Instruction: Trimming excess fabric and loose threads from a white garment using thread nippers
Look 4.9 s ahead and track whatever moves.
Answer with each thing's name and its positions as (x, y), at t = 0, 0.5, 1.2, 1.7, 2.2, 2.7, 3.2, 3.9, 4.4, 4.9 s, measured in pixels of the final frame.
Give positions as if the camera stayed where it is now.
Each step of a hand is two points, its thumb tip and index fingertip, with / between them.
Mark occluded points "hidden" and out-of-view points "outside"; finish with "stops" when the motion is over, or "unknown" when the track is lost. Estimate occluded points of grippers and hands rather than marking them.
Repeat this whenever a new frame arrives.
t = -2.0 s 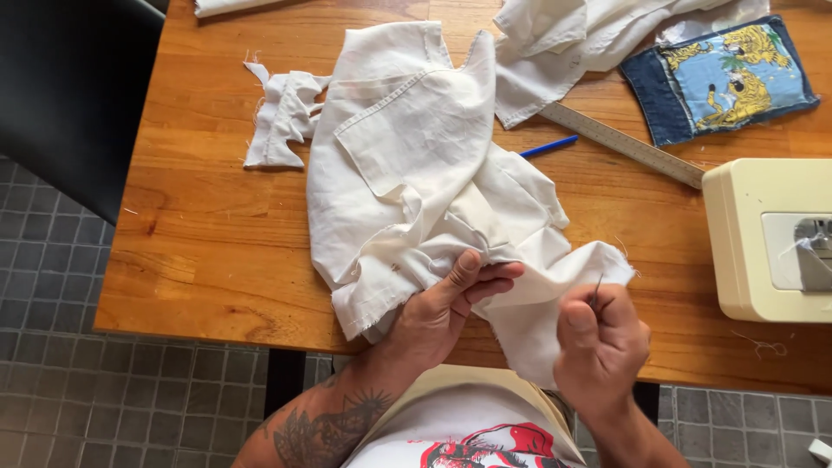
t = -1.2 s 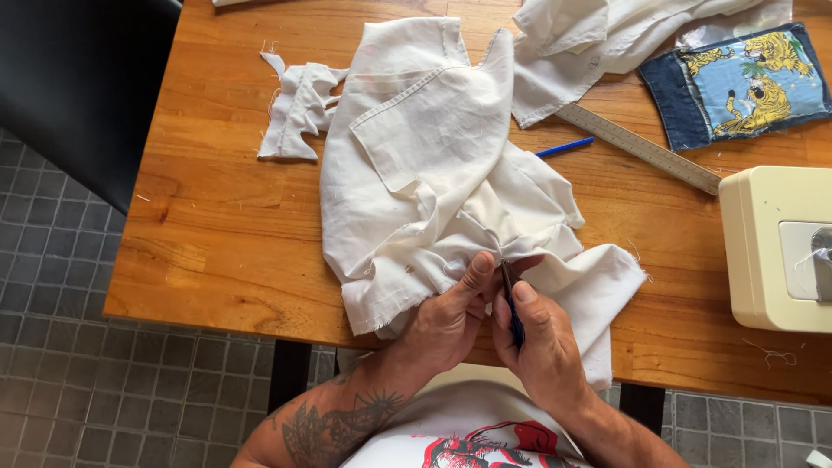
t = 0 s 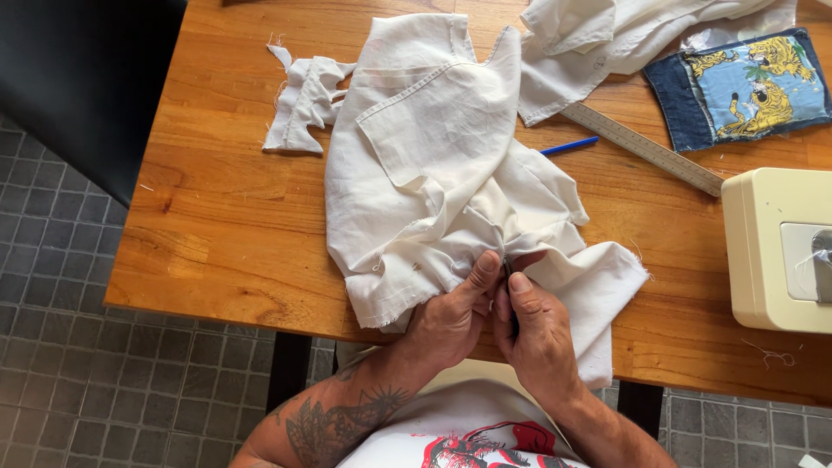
white garment with pocket: (462, 195) (460, 196) (459, 196) (460, 197) (459, 198) (454, 192) (450, 186) (462, 133) (471, 152) (462, 142)
blue thread nippers: (511, 302) (519, 297) (515, 299) (515, 300) (510, 288) (556, 266) (561, 271) (539, 118) (531, 138) (533, 155)
left hand: (493, 255)/(530, 255) (486, 259)/(498, 229) (482, 250)/(526, 241) (483, 250)/(515, 231) (486, 254)/(503, 243) (478, 245)/(520, 258) (491, 236)/(496, 220) (472, 84)/(512, 92) (472, 116)/(492, 121) (455, 114)/(479, 130)
right hand: (517, 278)/(517, 317) (528, 279)/(516, 322) (522, 282)/(513, 326) (519, 282)/(514, 328) (515, 280)/(518, 328) (521, 261)/(537, 249) (530, 252)/(542, 249) (516, 103)/(528, 111) (508, 122)/(512, 131) (510, 131)/(515, 142)

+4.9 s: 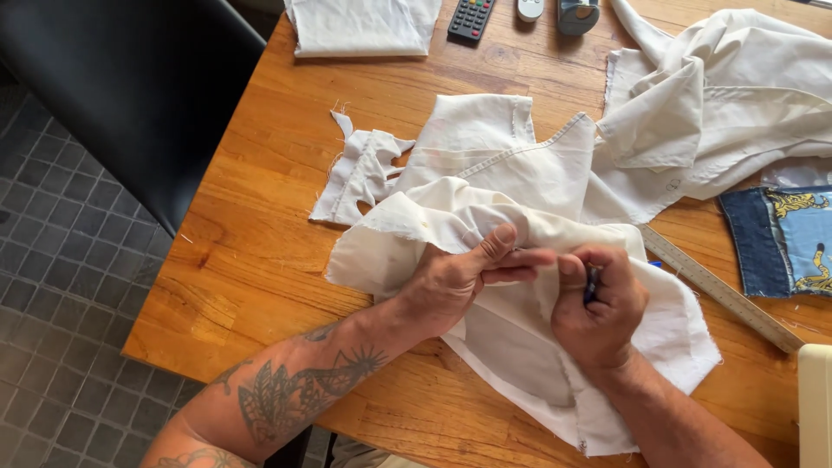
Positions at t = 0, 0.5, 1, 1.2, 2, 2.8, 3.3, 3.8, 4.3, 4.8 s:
white garment with pocket: (517, 254) (524, 257) (523, 255) (524, 257) (524, 252) (514, 243) (519, 250) (512, 258) (505, 252) (515, 276)
blue thread nippers: (591, 282) (537, 289) (534, 293) (534, 291) (533, 288) (588, 254) (584, 264) (592, 302) (593, 326) (562, 328)
left hand: (517, 229)/(538, 248) (519, 233)/(536, 228) (517, 233)/(539, 233) (514, 239)/(526, 218) (517, 239)/(532, 236) (519, 226)/(510, 259) (506, 222)/(507, 229) (506, 230)/(497, 245) (479, 207)/(520, 217) (489, 237)/(458, 289)
right hand: (571, 252)/(573, 262) (544, 279)/(525, 310) (542, 280)/(522, 319) (543, 279)/(524, 319) (537, 273)/(531, 314) (563, 230)/(573, 229) (564, 239)/(566, 244) (579, 266)/(584, 266) (568, 283)/(596, 271) (561, 289)/(568, 281)

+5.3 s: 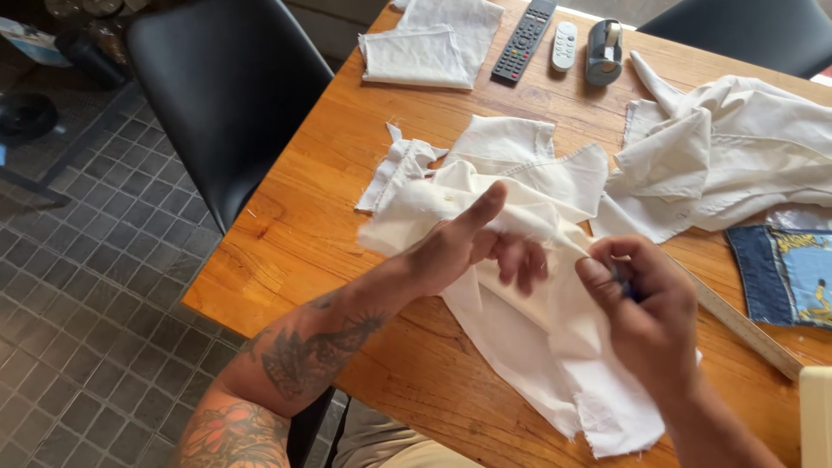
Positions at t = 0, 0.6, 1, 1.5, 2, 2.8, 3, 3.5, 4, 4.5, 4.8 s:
white garment with pocket: (530, 260) (535, 277) (533, 278) (530, 281) stops
blue thread nippers: (623, 282) (629, 257) (645, 281) (635, 249) (635, 261) (623, 298) (633, 290) (629, 281) (624, 303) (625, 274) (627, 257)
left hand: (497, 183)/(502, 281) (556, 267)/(560, 261) (539, 249)/(546, 247) (538, 263)/(542, 249) (535, 251)/(521, 256) (548, 259)/(546, 261) (550, 259)/(549, 261) (550, 256)/(546, 262) (535, 237)/(540, 245) (549, 262)/(548, 257) (553, 267)/(540, 278)
right hand: (583, 266)/(591, 266) (603, 274)/(594, 284) (571, 271)/(603, 240) (607, 252)/(601, 267) (582, 283)/(597, 275) (573, 268)/(579, 256) (571, 269)/(584, 253) (570, 266)/(570, 266) (557, 279)/(584, 276) (580, 267)/(579, 274) (588, 267)/(580, 269)

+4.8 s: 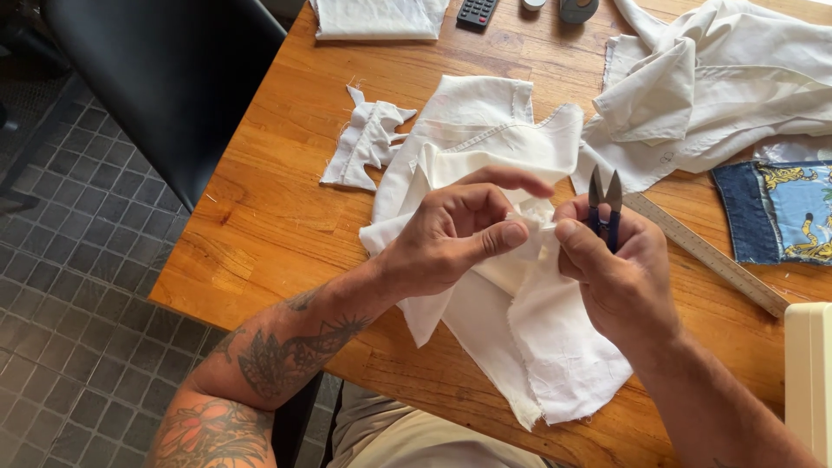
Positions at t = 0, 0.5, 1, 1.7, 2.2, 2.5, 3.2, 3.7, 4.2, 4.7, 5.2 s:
blue thread nippers: (605, 212) (582, 247) (553, 242) (547, 234) (542, 229) (583, 216) (600, 218) (557, 244) (551, 238) (544, 229) (547, 223)
left hand: (523, 230)/(511, 243) (502, 199)/(503, 200) (515, 207)/(512, 207) (520, 207)/(514, 205) (520, 210)/(517, 207) (520, 212)/(513, 209) (523, 229)/(517, 224) (515, 205)/(507, 207) stops
right hand: (564, 225)/(556, 229) (593, 223)/(561, 267) (564, 229)/(548, 272) (560, 231)/(551, 276) (555, 231)/(556, 279) (600, 224)/(571, 260) (553, 222)/(553, 224) (564, 232)/(555, 279) (559, 233)/(554, 273) (556, 234)/(566, 278) (560, 231)/(563, 279)

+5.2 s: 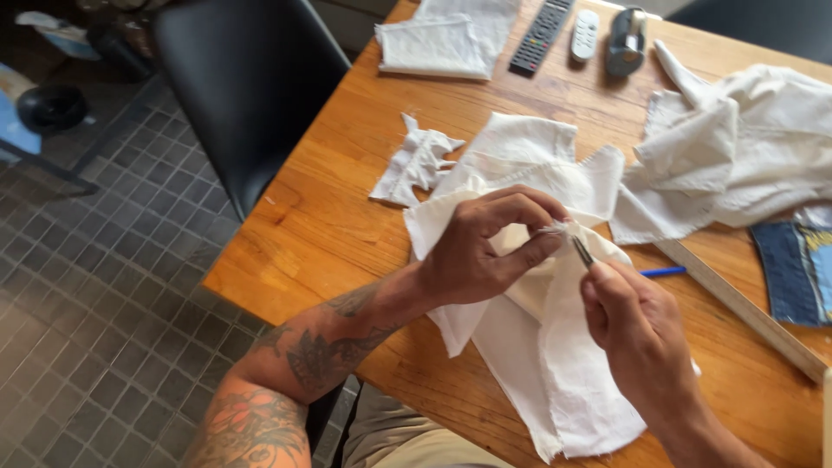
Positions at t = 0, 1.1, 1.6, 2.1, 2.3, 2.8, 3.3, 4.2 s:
blue thread nippers: (586, 256) (625, 274) (656, 261) (650, 230) (621, 273) (592, 278) (608, 274) (584, 264)
left hand: (561, 239)/(552, 236) (563, 265)/(563, 254) (565, 258)/(564, 263) (557, 245)/(556, 256) (555, 232)/(553, 241) (554, 231)/(554, 244) (551, 232)/(555, 246) (549, 228)/(565, 233)
right hand: (598, 265)/(598, 312) (594, 264)/(598, 262) (613, 255)/(617, 268) (632, 248)/(613, 254) (623, 274)/(613, 325) (600, 269)/(587, 309) (615, 257)/(602, 306) (580, 273)/(580, 289)

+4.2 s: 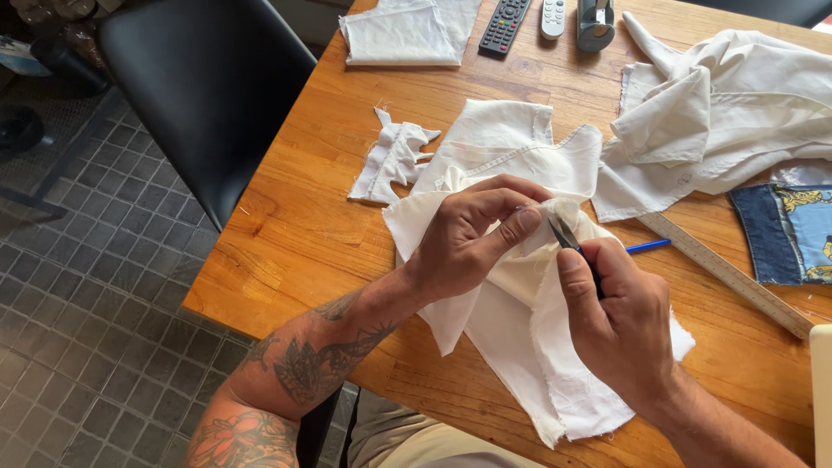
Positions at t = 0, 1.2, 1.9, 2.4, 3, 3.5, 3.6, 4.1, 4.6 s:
white garment with pocket: (517, 269) (513, 264) (516, 268) (524, 272) (525, 269) (531, 264) stops
blue thread nippers: (572, 247) (593, 268) (623, 246) (632, 241) (609, 257) (622, 259) (636, 259) (630, 247) (640, 247)
left hand: (534, 216)/(550, 218) (528, 205)/(529, 220) (550, 238)/(551, 239) (531, 217)/(539, 219) (537, 217)/(542, 198) (557, 244)/(547, 206) (550, 231)/(548, 207) (553, 241)/(552, 220) (555, 244)/(536, 237)
right hand: (569, 257)/(570, 273) (552, 262)/(559, 279) (580, 233)/(585, 243) (577, 238)/(578, 223) (565, 247)/(564, 240) (582, 246)/(576, 241) (596, 239)/(590, 238) (589, 227)/(586, 234) (595, 227)/(589, 227)

